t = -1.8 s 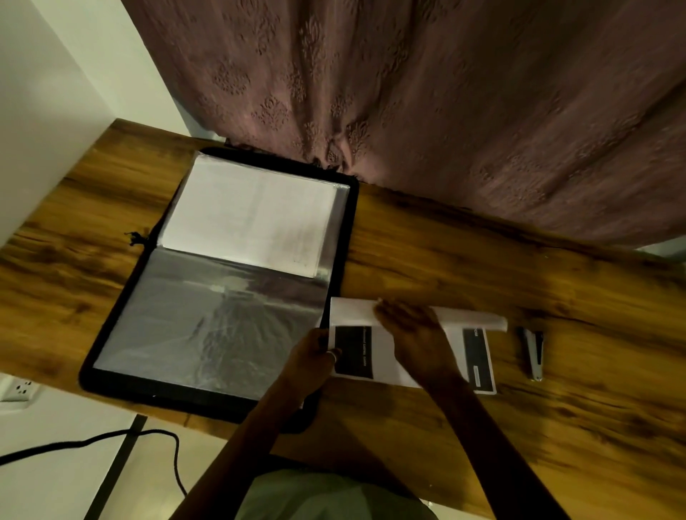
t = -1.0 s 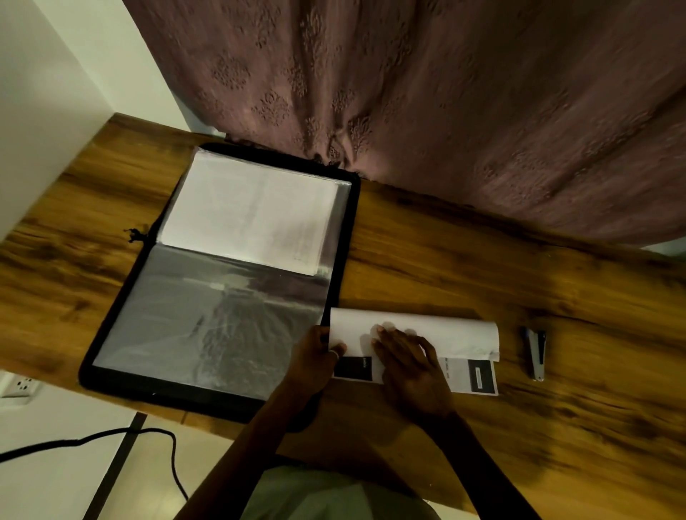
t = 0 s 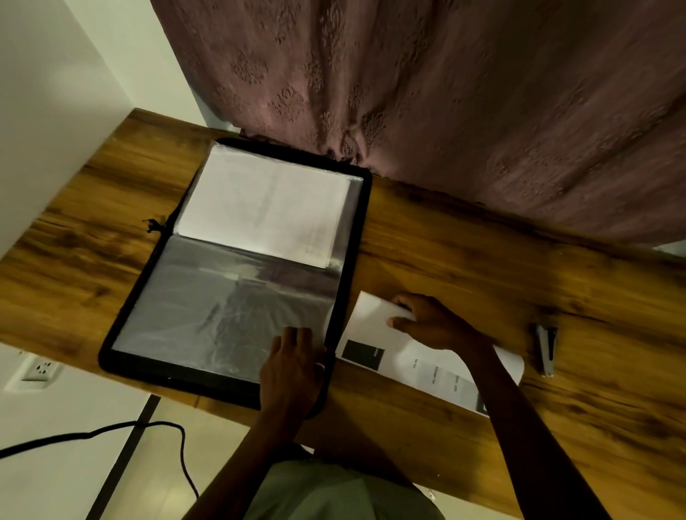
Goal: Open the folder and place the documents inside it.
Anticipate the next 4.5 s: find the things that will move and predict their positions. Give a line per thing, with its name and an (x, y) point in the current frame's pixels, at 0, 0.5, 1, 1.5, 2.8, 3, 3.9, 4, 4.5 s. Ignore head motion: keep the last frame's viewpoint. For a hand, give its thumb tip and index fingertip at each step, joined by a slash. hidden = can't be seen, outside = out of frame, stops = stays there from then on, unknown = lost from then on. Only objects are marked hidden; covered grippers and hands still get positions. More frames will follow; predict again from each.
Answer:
printed paper document: (427, 353) (426, 354) (426, 355) (406, 341) (380, 338) (378, 338) (345, 341) (344, 340) (340, 332)
left hand: (329, 356)/(313, 339) (325, 341)/(313, 330) (308, 327)/(309, 323) (312, 335)/(303, 308) (332, 373)/(327, 346) (327, 384)/(322, 353) (320, 396)/(311, 367) (319, 399)/(312, 369) (331, 372)/(325, 345)
right hand: (387, 322)/(388, 309) (386, 322)/(388, 305) (388, 322)/(388, 305) (382, 297)/(383, 287) (328, 314)/(333, 292) (342, 316)/(352, 290) (365, 323)/(358, 302) (367, 311)/(356, 293) (338, 272)/(355, 269)

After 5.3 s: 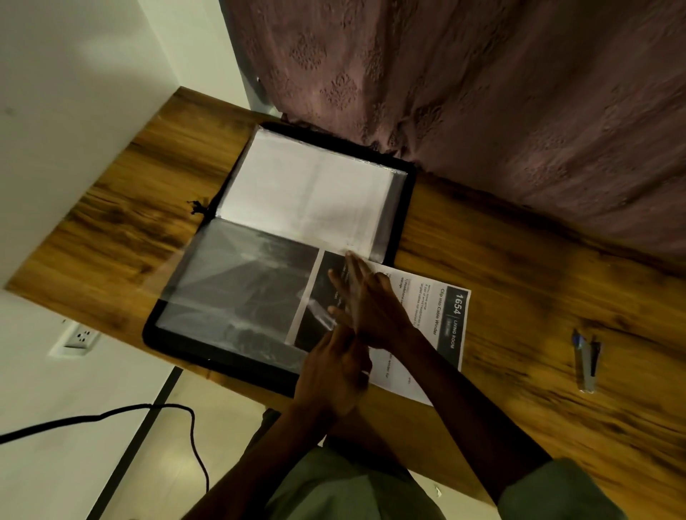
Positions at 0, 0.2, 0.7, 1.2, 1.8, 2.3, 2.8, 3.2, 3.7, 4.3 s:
printed paper document: (381, 322) (381, 320) (371, 320) (371, 326) (342, 314) (309, 305) (275, 296) (259, 293) stops
left hand: (368, 373)/(367, 351) (366, 378)/(368, 353) (364, 383)/(360, 367) (359, 402)/(357, 378) (363, 360)/(352, 336) (359, 359)/(348, 339) (353, 365)/(349, 341) (350, 366)/(348, 345) (306, 320)/(304, 305) (289, 303)/(284, 270)
right hand: (330, 306)/(335, 269) (321, 303)/(330, 267) (414, 323)/(430, 302) (430, 339)/(466, 332) (412, 326)/(406, 319) (397, 328)/(392, 328) (360, 320)/(359, 318) (344, 320)/(343, 314) (394, 292)/(391, 292) (388, 214)/(403, 222)

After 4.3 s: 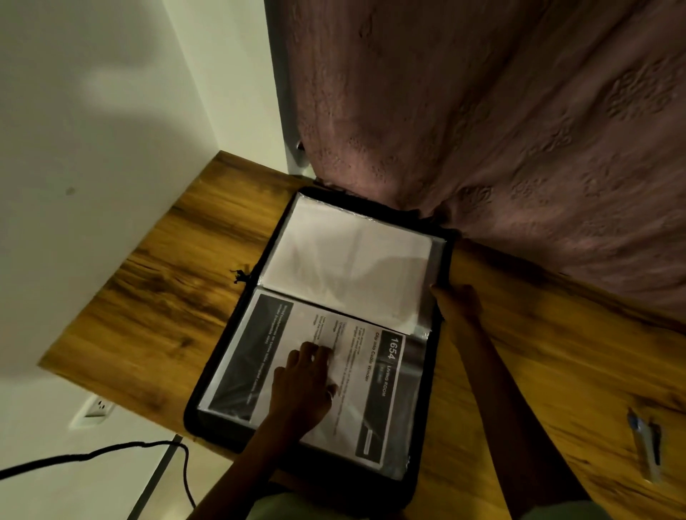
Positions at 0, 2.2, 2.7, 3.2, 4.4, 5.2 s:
black zippered document folder: (338, 321) (355, 343) (357, 339) (351, 338) (372, 352) (426, 367)
right hand: (431, 283)/(443, 288) (364, 252)/(374, 227) (297, 278)/(305, 243) (361, 303)/(379, 279) (481, 374)/(491, 373) unknown

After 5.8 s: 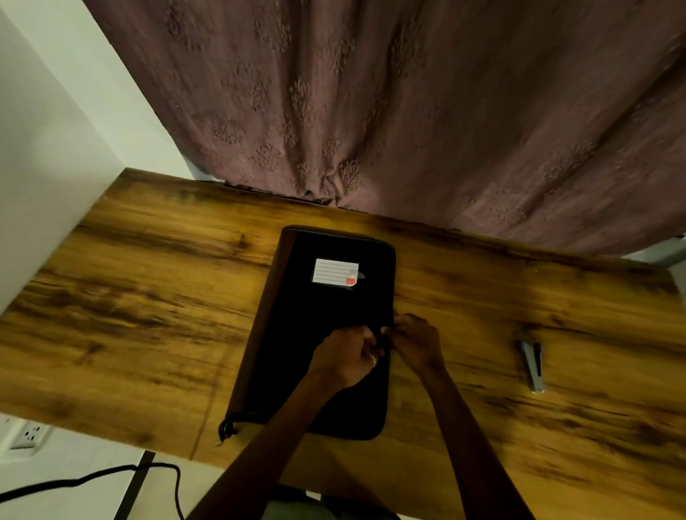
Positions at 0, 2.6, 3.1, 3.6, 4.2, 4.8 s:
left hand: (374, 353)/(372, 342) (318, 287)/(298, 265) stops

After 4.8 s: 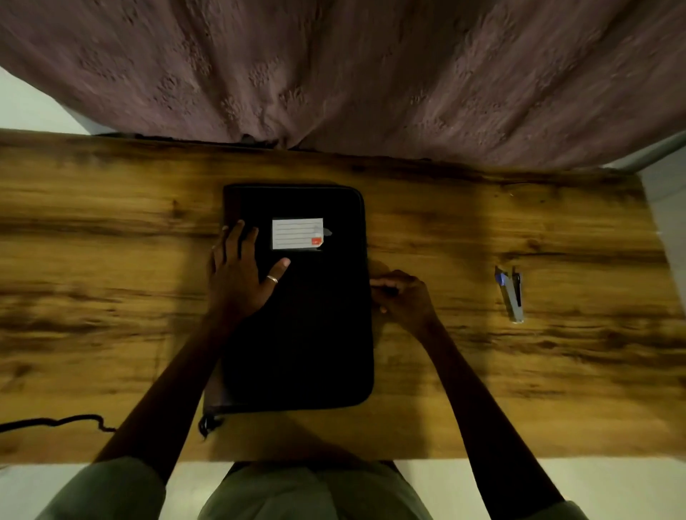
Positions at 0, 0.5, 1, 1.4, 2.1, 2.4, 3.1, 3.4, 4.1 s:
black zippered document folder: (295, 289) (296, 294) (300, 299) (287, 306) (278, 311) (278, 312) (283, 310) (290, 302) (203, 295)
left hand: (284, 262)/(252, 232) (275, 308)/(251, 274) (266, 330)/(253, 289) (244, 367)/(245, 319) (245, 368)/(245, 319) (243, 370)/(245, 319) (248, 362)/(231, 319) (255, 329)/(213, 302) (163, 317)/(131, 300)
right hand: (374, 291)/(371, 282) (379, 361)/(374, 352) (378, 394)/(377, 380) (342, 412)/(342, 402) (228, 432)/(233, 419) (212, 432)/(212, 422) (310, 384)/(315, 395) (336, 329)/(369, 317) (222, 320)/(279, 300)

